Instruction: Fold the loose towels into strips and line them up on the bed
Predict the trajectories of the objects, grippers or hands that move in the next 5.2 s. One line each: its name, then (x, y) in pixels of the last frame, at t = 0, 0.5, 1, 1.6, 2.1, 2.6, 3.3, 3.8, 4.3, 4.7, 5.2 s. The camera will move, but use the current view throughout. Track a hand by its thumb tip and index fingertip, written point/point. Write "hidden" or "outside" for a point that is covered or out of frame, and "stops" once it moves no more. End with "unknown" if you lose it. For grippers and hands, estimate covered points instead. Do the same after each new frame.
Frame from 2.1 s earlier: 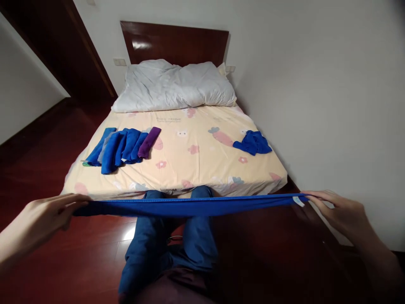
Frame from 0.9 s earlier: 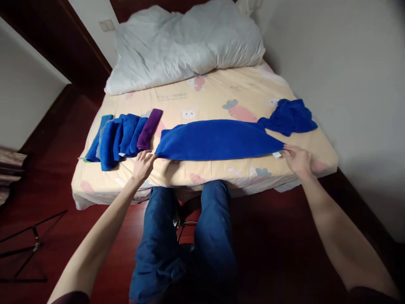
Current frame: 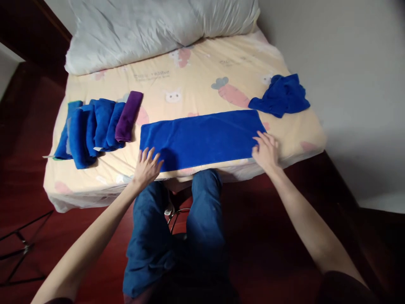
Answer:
blue towel with white tag: (201, 139) (199, 140) (191, 145) (196, 143) stops
left hand: (163, 162)/(162, 154) (171, 135)/(165, 126) (161, 126)/(154, 119) (161, 126)/(153, 117) (160, 136)/(153, 127) (153, 171)/(151, 158) (143, 178)/(148, 172) unknown
right hand: (255, 147)/(250, 138) (203, 131)/(203, 121) (239, 113)/(244, 106) (251, 109)/(257, 102) (246, 118)/(249, 111) (259, 142)/(266, 135) (271, 140)/(271, 137) (257, 99)/(259, 96) (253, 139)/(254, 131) (245, 152)/(246, 147) (203, 169)/(202, 168)

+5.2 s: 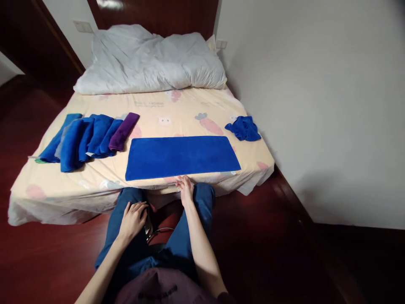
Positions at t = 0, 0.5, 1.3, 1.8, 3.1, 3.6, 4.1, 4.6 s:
blue towel with white tag: (182, 156) (182, 156) (185, 154) (185, 154) (145, 112) (135, 129) (141, 184) (166, 140)
left hand: (146, 209)/(150, 206) (175, 150)/(177, 151) (190, 137)/(188, 134) (188, 134)/(187, 132) (34, 34)/(40, 27) (26, 73)/(30, 66) (20, 143)/(34, 133) (123, 106)/(121, 103)
right hand: (185, 176)/(184, 176) (187, 171)/(185, 173) (190, 172)/(188, 172) (190, 171)/(188, 172) (227, 33)/(235, 47) (213, 86)/(225, 86) (235, 154)/(244, 145) (205, 111)/(212, 111)

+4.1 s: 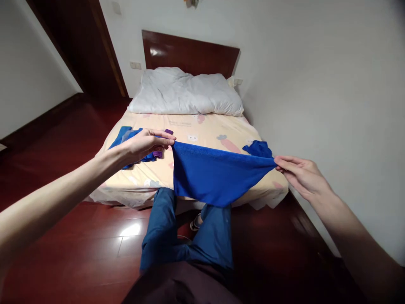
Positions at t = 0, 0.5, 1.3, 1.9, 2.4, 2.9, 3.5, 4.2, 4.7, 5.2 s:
blue towel with white tag: (216, 173) (209, 151) (201, 153) (202, 162) (201, 167) (200, 170) (199, 167) (200, 162) stops
left hand: (176, 144)/(173, 140) (188, 126)/(186, 124) (181, 168)/(178, 165) (179, 175)/(177, 173) (185, 157)/(181, 157) (190, 146)/(188, 146) unknown
right hand: (274, 162)/(277, 158) (239, 134)/(244, 135) (217, 172)/(220, 175) (222, 182)/(225, 182) (218, 163)/(218, 164) (218, 154)/(217, 155) (217, 150)/(217, 151) (205, 153)/(207, 147) (215, 172)/(214, 164) (215, 171)/(215, 164)

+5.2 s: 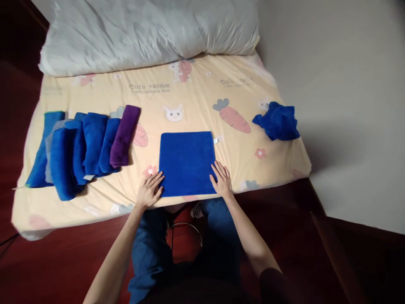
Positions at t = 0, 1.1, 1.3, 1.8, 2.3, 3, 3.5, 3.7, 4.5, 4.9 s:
left hand: (162, 187)/(165, 175) (159, 194)/(166, 186) (159, 192)/(164, 184) (156, 186)/(158, 183) (157, 183)/(158, 182) (158, 184)/(158, 182) (158, 185)/(158, 185) (159, 189)/(160, 184) (164, 188)/(164, 176) (159, 193)/(163, 183)
right hand: (211, 175)/(210, 164) (218, 191)/(208, 182) (218, 189)/(211, 182) (216, 181)/(217, 182) (216, 178)/(216, 177) (215, 177)/(215, 178) (214, 176)/(216, 178) (218, 182)/(220, 175) (213, 184)/(206, 174) (218, 191)/(209, 182)

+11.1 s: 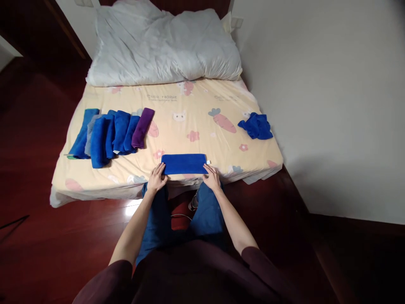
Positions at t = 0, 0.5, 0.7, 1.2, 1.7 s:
left hand: (167, 176)/(166, 164) (161, 175)/(165, 165) (161, 173)/(162, 166) (159, 169)/(158, 163) (158, 169)/(158, 163)

